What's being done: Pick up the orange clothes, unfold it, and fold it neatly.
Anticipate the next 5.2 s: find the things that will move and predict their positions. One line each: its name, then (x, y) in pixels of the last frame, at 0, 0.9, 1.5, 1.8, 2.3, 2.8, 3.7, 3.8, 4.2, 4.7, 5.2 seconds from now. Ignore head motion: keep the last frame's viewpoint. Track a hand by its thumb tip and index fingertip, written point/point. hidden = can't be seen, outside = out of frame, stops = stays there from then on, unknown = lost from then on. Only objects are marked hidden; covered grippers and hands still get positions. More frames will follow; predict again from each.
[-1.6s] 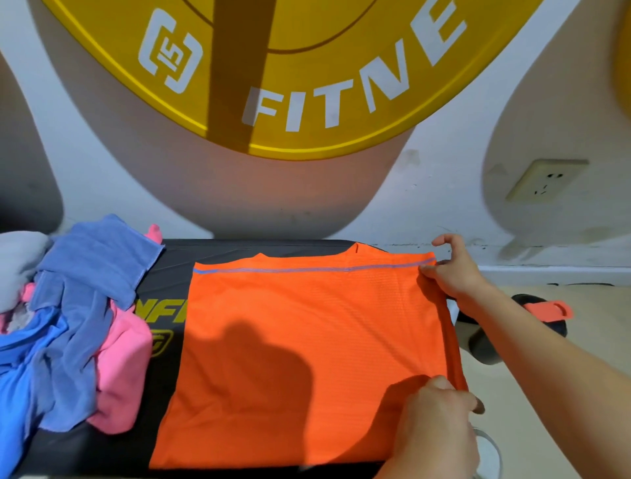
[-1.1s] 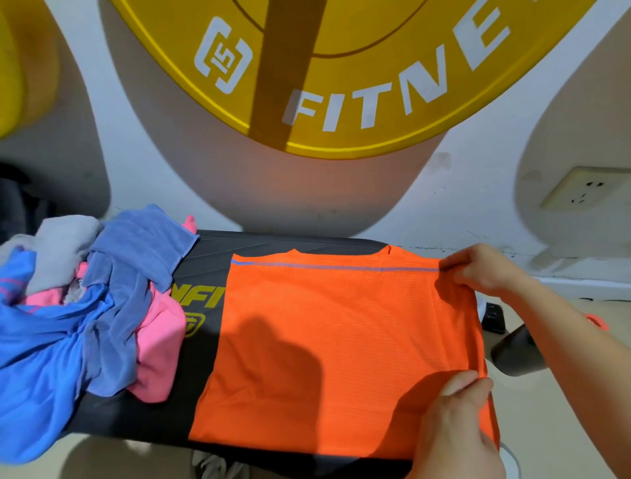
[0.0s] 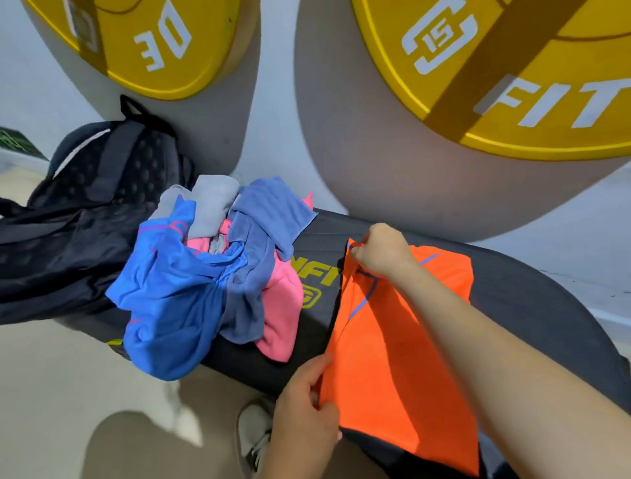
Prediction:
orange T-shirt: (394, 351) (411, 336) (402, 339) (403, 337) (407, 336) (407, 359) (387, 359) (387, 357) (386, 355) (385, 344) (382, 356)
left hand: (333, 411)/(343, 354) (339, 378)/(324, 379) (327, 368)/(339, 358) (320, 373)/(333, 360) (420, 447)/(409, 374) (368, 433)/(374, 396) (351, 297)/(346, 299) (352, 295)/(342, 299) (353, 293)/(338, 284) (407, 380)/(402, 343) (375, 385)/(367, 340)
right hand: (359, 248)/(368, 253) (323, 286)/(331, 257) (363, 450)/(358, 386) (422, 451)/(394, 405) (430, 437)/(396, 392) outside/(444, 477) (448, 306)/(450, 327) (443, 308)/(444, 328) (442, 307)/(445, 326) (411, 344)/(407, 317) (404, 343)/(413, 304)

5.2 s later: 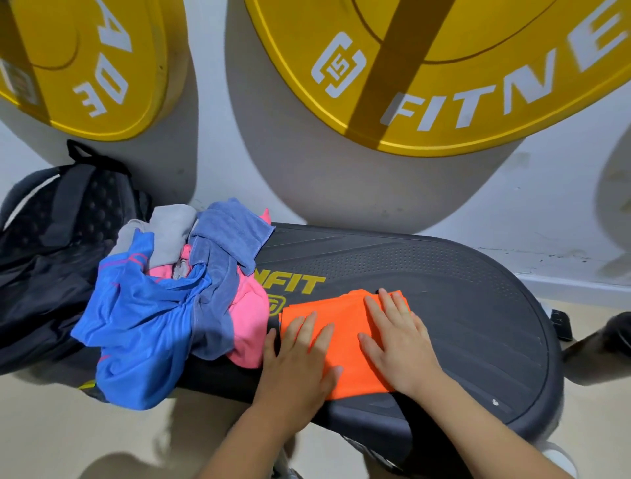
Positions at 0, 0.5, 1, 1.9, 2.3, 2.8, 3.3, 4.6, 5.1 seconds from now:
orange T-shirt: (345, 346) (348, 339) (352, 325) (365, 331) (366, 337) (368, 348) (362, 363) (364, 359) (375, 342)
left hand: (340, 372)/(330, 334) (320, 408)/(336, 353) (320, 335)/(323, 335) (333, 380)/(344, 361) (343, 400)/(337, 364) (340, 404)/(354, 388) (330, 349)/(325, 348) (356, 395)/(350, 329) (350, 352)/(349, 335)
right hand: (361, 330)/(368, 295) (392, 402)/(375, 357) (398, 318)/(393, 316) (335, 371)/(335, 331) (365, 407)/(351, 370) (375, 397)/(365, 388) (388, 340)/(385, 337) (374, 372)/(376, 318) (395, 359)/(378, 339)

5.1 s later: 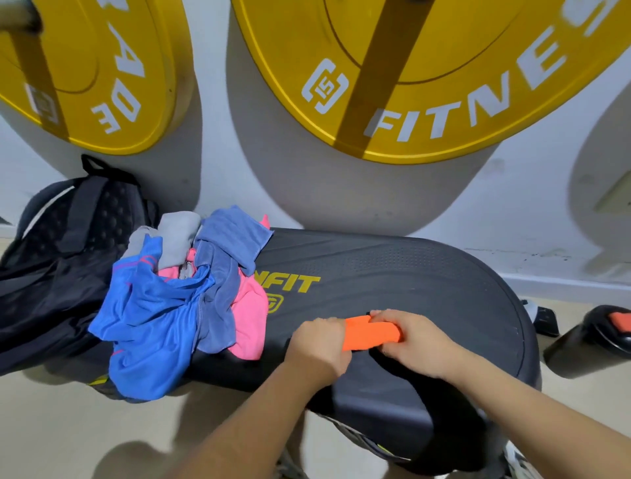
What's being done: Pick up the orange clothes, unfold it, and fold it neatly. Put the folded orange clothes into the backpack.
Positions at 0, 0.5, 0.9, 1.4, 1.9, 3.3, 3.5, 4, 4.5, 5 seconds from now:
orange T-shirt: (365, 333) (302, 448) hidden (78, 355) (160, 253) hidden outside (169, 145) outside (117, 189)
black Adidas backpack: (64, 267) (64, 267) (64, 267) (64, 267) (64, 267) (62, 263) (174, 264) (213, 295) (139, 198) (161, 269)
left hand: (341, 343)/(342, 328) (326, 406)/(318, 332) outside/(143, 413) (20, 372)/(48, 343) (186, 310)/(189, 260) unknown
right hand: (382, 347)/(367, 330) (302, 334)/(318, 316) outside (183, 318)/(154, 296) (217, 252)/(209, 200) outside (76, 124)/(118, 139) (177, 207)/(208, 216) outside (184, 208)/(163, 239)

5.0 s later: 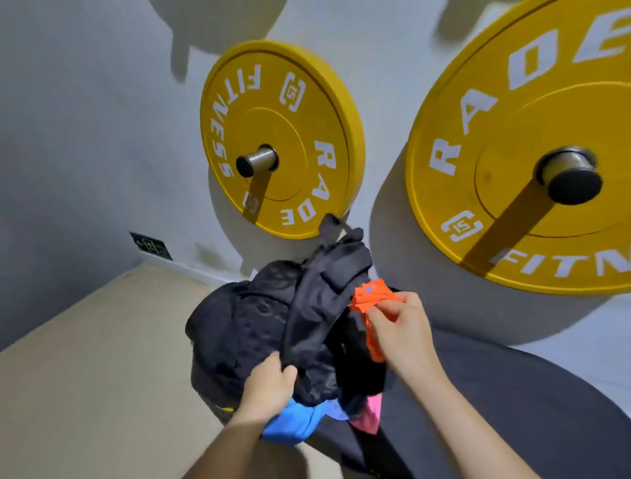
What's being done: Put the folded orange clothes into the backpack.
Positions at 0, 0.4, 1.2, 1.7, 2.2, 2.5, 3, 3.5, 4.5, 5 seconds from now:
orange T-shirt: (371, 308) (355, 319) (359, 343) (418, 326) (353, 357) (352, 348) (286, 318) (275, 337) (275, 337) hidden
black Adidas backpack: (286, 326) (294, 325) (303, 333) (318, 324) (317, 354) (312, 341) (302, 348) (299, 355) (275, 306) (266, 302)
left hand: (290, 366)/(288, 369) (267, 292)/(270, 300) (285, 332)/(294, 291) (296, 241)/(321, 230) (280, 309)/(294, 287) (246, 282)/(266, 270) (241, 276)/(263, 251) (243, 290)/(245, 256) (250, 285)/(257, 268) (321, 346)/(332, 326)
right hand: (369, 309)/(364, 331) (364, 322)/(352, 318) (378, 357)/(361, 325) (426, 325)/(405, 309) (370, 355)/(363, 351) (375, 347)/(365, 343) (302, 321)/(278, 308) (359, 284)/(357, 262) (355, 278)/(333, 266) (363, 277)/(355, 285)

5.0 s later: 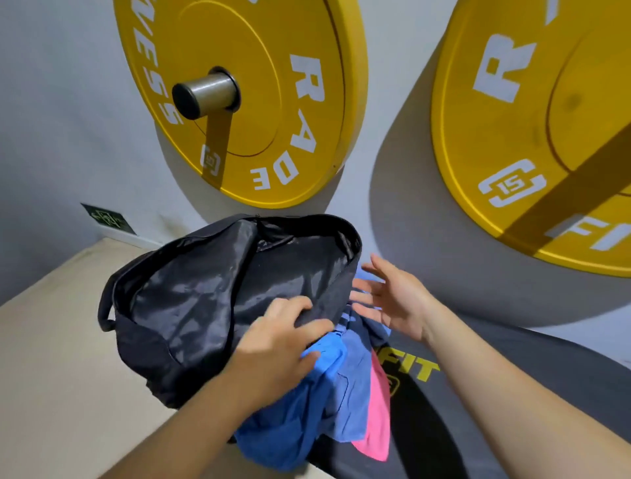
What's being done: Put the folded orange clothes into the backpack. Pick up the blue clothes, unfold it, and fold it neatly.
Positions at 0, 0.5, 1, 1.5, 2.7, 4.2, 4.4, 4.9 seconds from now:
black Adidas backpack: (232, 301) (184, 454) stops
blue T-shirt with pink seams: (291, 415) (296, 411) (320, 404) hidden hidden hidden hidden hidden
left hand: (311, 358)/(325, 330) (306, 321)/(326, 291) (293, 341)/(300, 347) (247, 217)/(256, 254) unknown
right hand: (366, 259)/(355, 269) (330, 363)/(325, 354) (363, 327)/(359, 316) (322, 310)/(321, 289) unknown

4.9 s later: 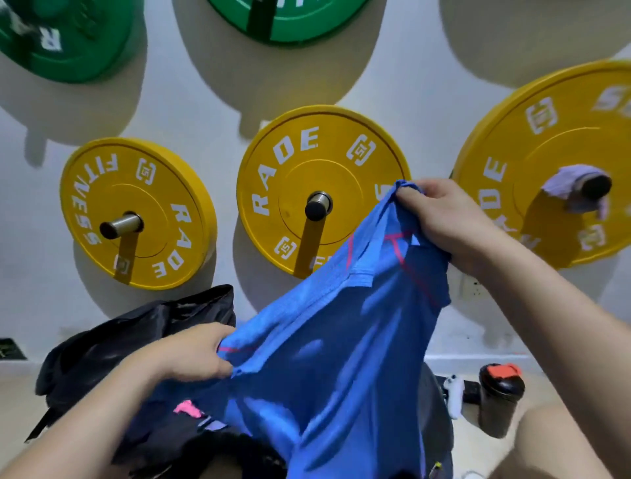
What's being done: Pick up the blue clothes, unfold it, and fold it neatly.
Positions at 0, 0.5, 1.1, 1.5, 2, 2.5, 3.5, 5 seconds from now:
blue T-shirt with pink seams: (345, 356) (324, 342) (294, 324) (337, 368) (370, 336) (356, 320) (345, 375) (338, 382)
left hand: (234, 373)/(246, 359) (301, 210)/(299, 204) (204, 210)/(204, 219) (338, 279)/(339, 276) (361, 392)/(334, 343) (275, 284)/(276, 280) (309, 320)/(291, 326) (260, 334)/(266, 329)
right hand: (394, 189)/(389, 210) (307, 297)/(305, 267) (421, 294)/(401, 289) (313, 309)/(315, 245) (366, 251)/(373, 266) (431, 261)/(428, 263) (402, 328)/(406, 336) (333, 350)/(334, 340)

